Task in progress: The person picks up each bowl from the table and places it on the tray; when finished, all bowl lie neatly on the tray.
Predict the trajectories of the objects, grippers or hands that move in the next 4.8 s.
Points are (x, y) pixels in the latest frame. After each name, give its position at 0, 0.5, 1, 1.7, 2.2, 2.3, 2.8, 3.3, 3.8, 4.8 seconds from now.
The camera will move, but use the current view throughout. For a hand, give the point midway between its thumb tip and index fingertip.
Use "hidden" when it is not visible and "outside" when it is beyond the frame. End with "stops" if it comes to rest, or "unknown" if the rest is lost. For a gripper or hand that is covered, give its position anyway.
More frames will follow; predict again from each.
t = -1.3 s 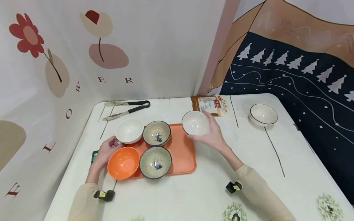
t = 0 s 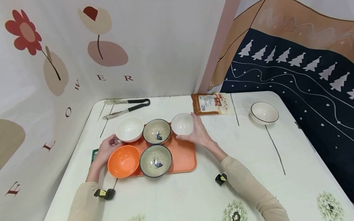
white bowl with dark rim: (264, 113) (264, 113) (264, 113) (264, 113) (264, 113) (264, 113) (264, 113) (264, 112) (261, 108) (233, 120)
right hand: (180, 124) (185, 120) (204, 108) (243, 100) (264, 105) (265, 106) (263, 112) (263, 112) (259, 107) (230, 120)

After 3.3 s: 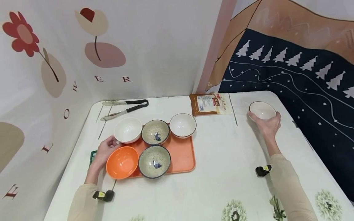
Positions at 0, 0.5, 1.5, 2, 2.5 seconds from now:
white bowl with dark rim: (262, 112) (258, 107) (231, 120) (207, 138) (193, 153)
right hand: (261, 111) (256, 107) (228, 120) (204, 138) (190, 153)

